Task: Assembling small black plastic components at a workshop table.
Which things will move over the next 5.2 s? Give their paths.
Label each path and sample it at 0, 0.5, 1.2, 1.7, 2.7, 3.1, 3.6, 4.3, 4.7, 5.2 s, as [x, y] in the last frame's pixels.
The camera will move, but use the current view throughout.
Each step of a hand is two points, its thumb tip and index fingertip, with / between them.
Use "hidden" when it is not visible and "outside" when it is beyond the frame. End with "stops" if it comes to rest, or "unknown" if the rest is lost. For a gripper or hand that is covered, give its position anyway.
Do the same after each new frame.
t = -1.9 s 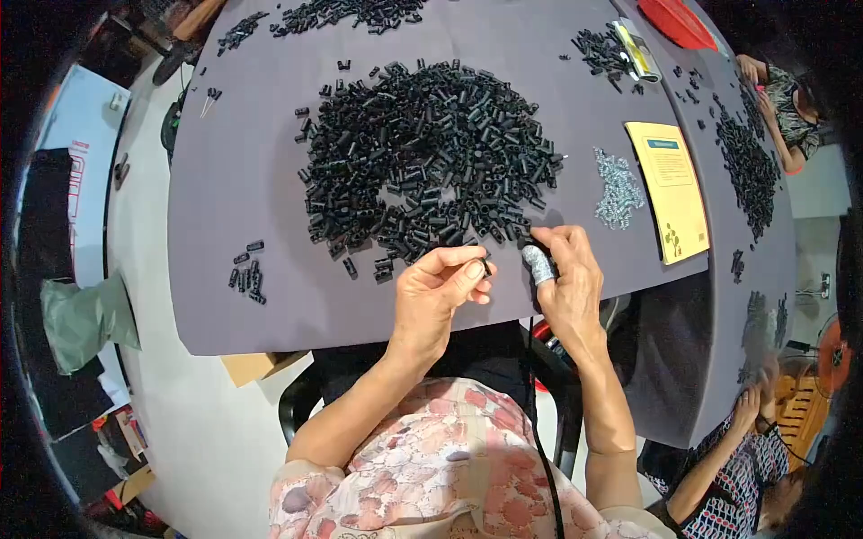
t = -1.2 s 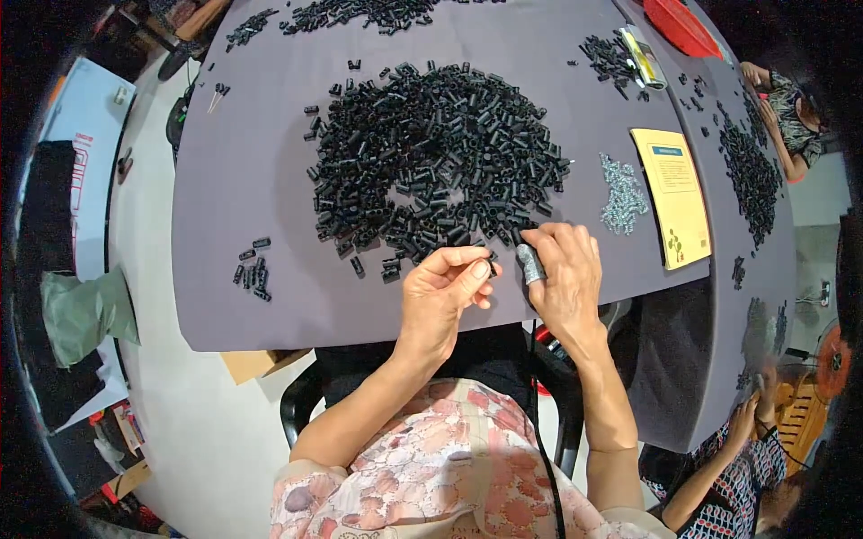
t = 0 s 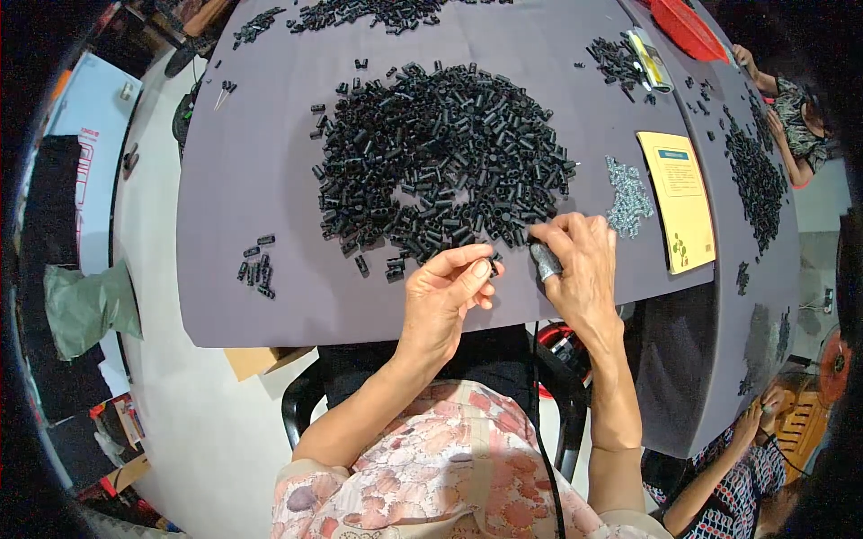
small black plastic clip piece: [494, 265] [494, 263] [492, 267] [494, 269] [520, 323] [541, 363] [524, 354] [541, 377] [532, 379] [491, 349]
small black plastic clip piece: hidden [506, 280] [499, 277] [500, 279] [528, 332] [545, 369] [529, 364] [543, 383] [533, 383] [492, 355]
left hand: [481, 266]/[488, 249] [483, 262]/[486, 248] [485, 273]/[487, 254] [487, 275]/[486, 260] [512, 331]/[514, 309] [535, 372]/[537, 356] [517, 354]/[514, 324] [534, 374]/[531, 336] [524, 381]/[522, 339] [482, 345]/[478, 326]
right hand: [558, 266]/[544, 232] [524, 296]/[520, 280] [508, 295]/[514, 284] [513, 298]/[513, 287] [546, 347]/[546, 341] [558, 378]/[562, 379] [542, 373]/[551, 369] [533, 387]/[540, 368] [513, 395]/[527, 372] [563, 323]/[575, 288]

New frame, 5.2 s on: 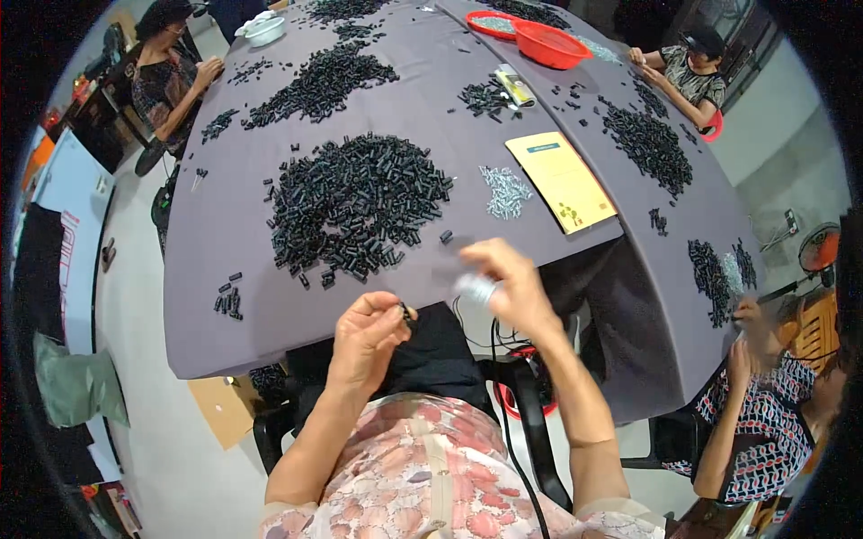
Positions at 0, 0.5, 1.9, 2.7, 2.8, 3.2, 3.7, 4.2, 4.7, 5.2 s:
small black plastic clip piece: [446, 237] [446, 237] [446, 237] [446, 237] [446, 237] [446, 237] [446, 237] [446, 237] [438, 233] [430, 229]
left hand: [397, 311]/[392, 298] [277, 313]/[275, 304] [424, 262]/[427, 258] [428, 271]/[430, 265] [399, 252]/[400, 246] [390, 251]/[392, 248] [404, 250]/[403, 245] [436, 239]/[436, 229] [438, 247]/[437, 243] [422, 233]/[429, 224]
right hand: [467, 289]/[466, 257] [525, 220]/[518, 207] [524, 228]/[520, 217] [494, 238]/[490, 232] [490, 237]/[485, 231] [494, 240]/[486, 232] [483, 245]/[479, 240] [481, 245]/[476, 236] [483, 247]/[479, 238] [515, 253]/[515, 243]

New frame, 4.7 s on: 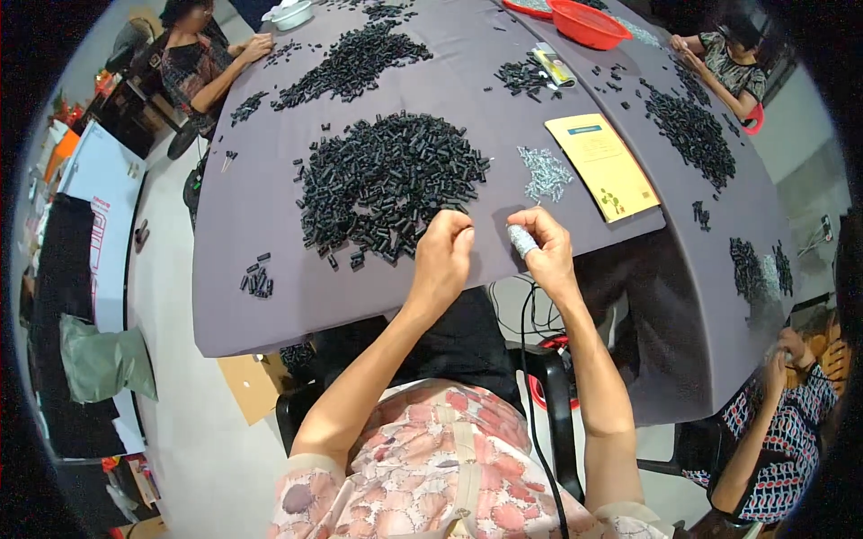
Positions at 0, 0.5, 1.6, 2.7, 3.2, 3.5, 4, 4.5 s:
small black plastic clip piece: [470, 215] [461, 212] [507, 269] [431, 271] [430, 269] [432, 268] stops
tiny metal spring: hidden [547, 234] [509, 276] hidden hidden hidden hidden hidden
left hand: [469, 232]/[468, 227] [453, 216]/[460, 207] [497, 266]/[502, 254] [423, 268]/[429, 259] [424, 267]/[426, 256] [427, 269]/[430, 258] [431, 275]/[433, 258] [430, 278]/[431, 259]
right hand: [517, 232]/[513, 222] [550, 240]/[551, 230] [529, 293]/[525, 271] [486, 227]/[464, 220] [488, 262]/[471, 242] [465, 287]/[451, 271] [457, 285]/[451, 271] [453, 286]/[452, 278]

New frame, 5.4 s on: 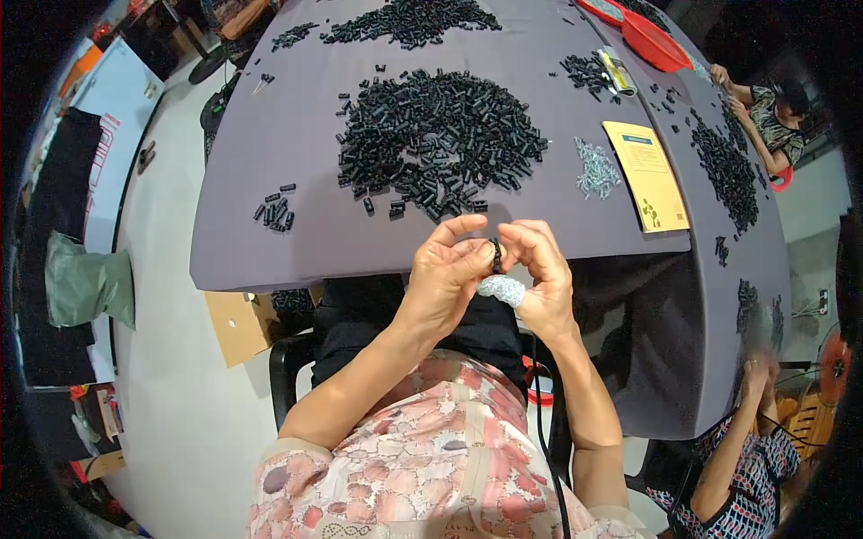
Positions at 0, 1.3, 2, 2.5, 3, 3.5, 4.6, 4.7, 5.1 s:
handful of assembled black clips: [275, 210] [275, 210] [276, 209] [245, 219] hidden hidden hidden hidden hidden
left hand: [487, 247]/[482, 219] [363, 241]/[363, 239] [302, 215]/[290, 196] [271, 211]/[265, 208] [195, 250]/[192, 254] [216, 277]/[222, 276] [478, 210]/[481, 201] [475, 210]/[478, 204] [475, 230]/[475, 218]
right hand: [483, 275]/[503, 232] [600, 215]/[590, 194] [604, 200]/[599, 191] [606, 198]/[601, 190] [608, 200]/[602, 192] [601, 205]/[597, 194] [632, 216]/[634, 204] [591, 222]/[591, 209] [520, 240]/[505, 220]

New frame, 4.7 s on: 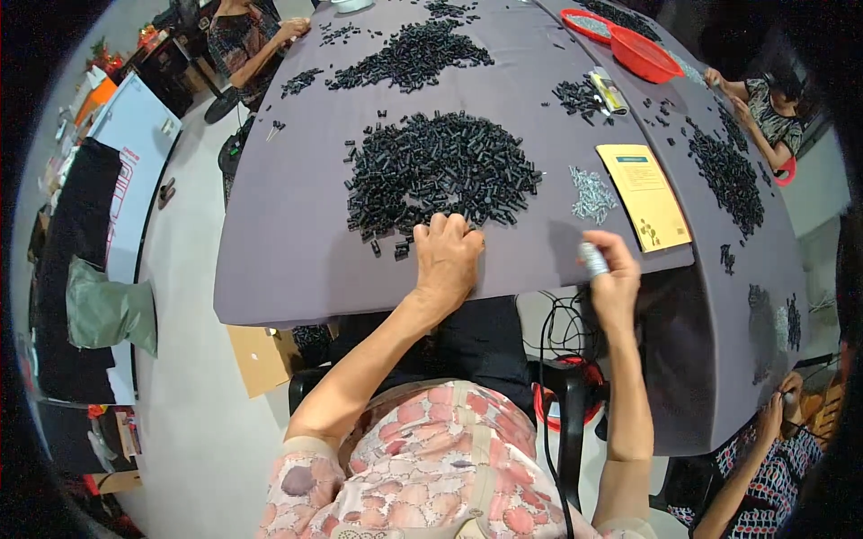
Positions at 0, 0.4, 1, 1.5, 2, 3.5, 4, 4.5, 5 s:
small black plastic clip piece: hidden [475, 258] [467, 271] [480, 288] [481, 289] [476, 288] [477, 289] [451, 285] [423, 262]
tiny metal spring: hidden [498, 260] [471, 280] hidden hidden hidden hidden hidden hidden
left hand: [476, 247]/[479, 241] [474, 267]/[474, 256] [459, 269]/[462, 258] [475, 285]/[478, 276] [470, 284]/[474, 276] [468, 284]/[472, 276] [466, 283]/[471, 276] [441, 277]/[445, 272] [409, 261]/[412, 253]
right hand: [587, 249]/[585, 237] [517, 274]/[501, 255] [500, 294]/[485, 273] [493, 292]/[490, 276] outside [523, 222]/[505, 208] [490, 235]/[472, 222] [520, 221]/[502, 200] [485, 229]/[481, 219]

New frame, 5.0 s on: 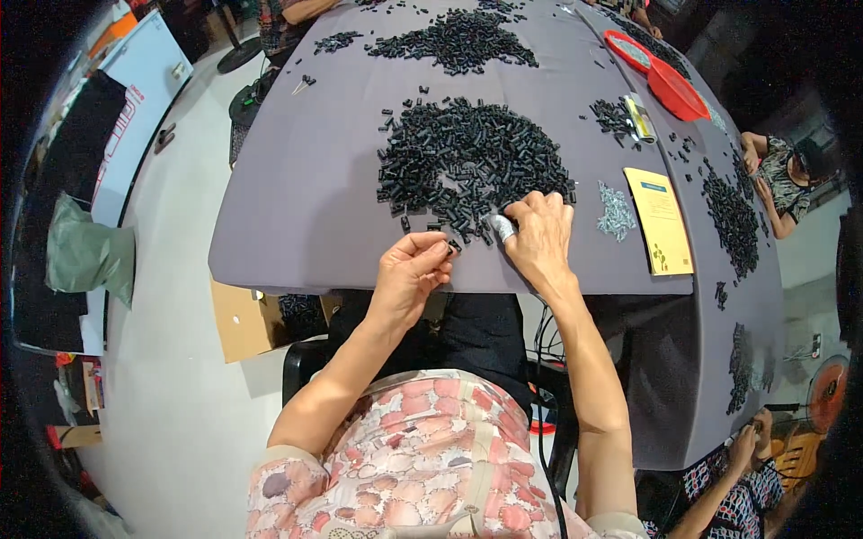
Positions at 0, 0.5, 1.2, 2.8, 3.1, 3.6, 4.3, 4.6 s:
small black plastic clip piece: [453, 247] [455, 248] [465, 254] [471, 263] [479, 274] [485, 277] [446, 267] [446, 269]
small black plastic clip piece: hidden hidden [471, 262] [475, 272] [482, 282] [488, 283] [441, 273] [442, 275]
left hand: [439, 243]/[442, 236] [443, 245]/[449, 237] [456, 252]/[463, 238] [463, 262]/[462, 239] [469, 270]/[466, 243] [474, 274]/[470, 247] [442, 262]/[449, 253] [442, 260]/[450, 257]
right hand: [514, 224]/[512, 214] [498, 261]/[498, 249] [492, 281]/[489, 264] [481, 288]/[496, 271] [473, 292]/[483, 257] [481, 293]/[484, 266] [603, 253]/[600, 237] [613, 245]/[609, 230]

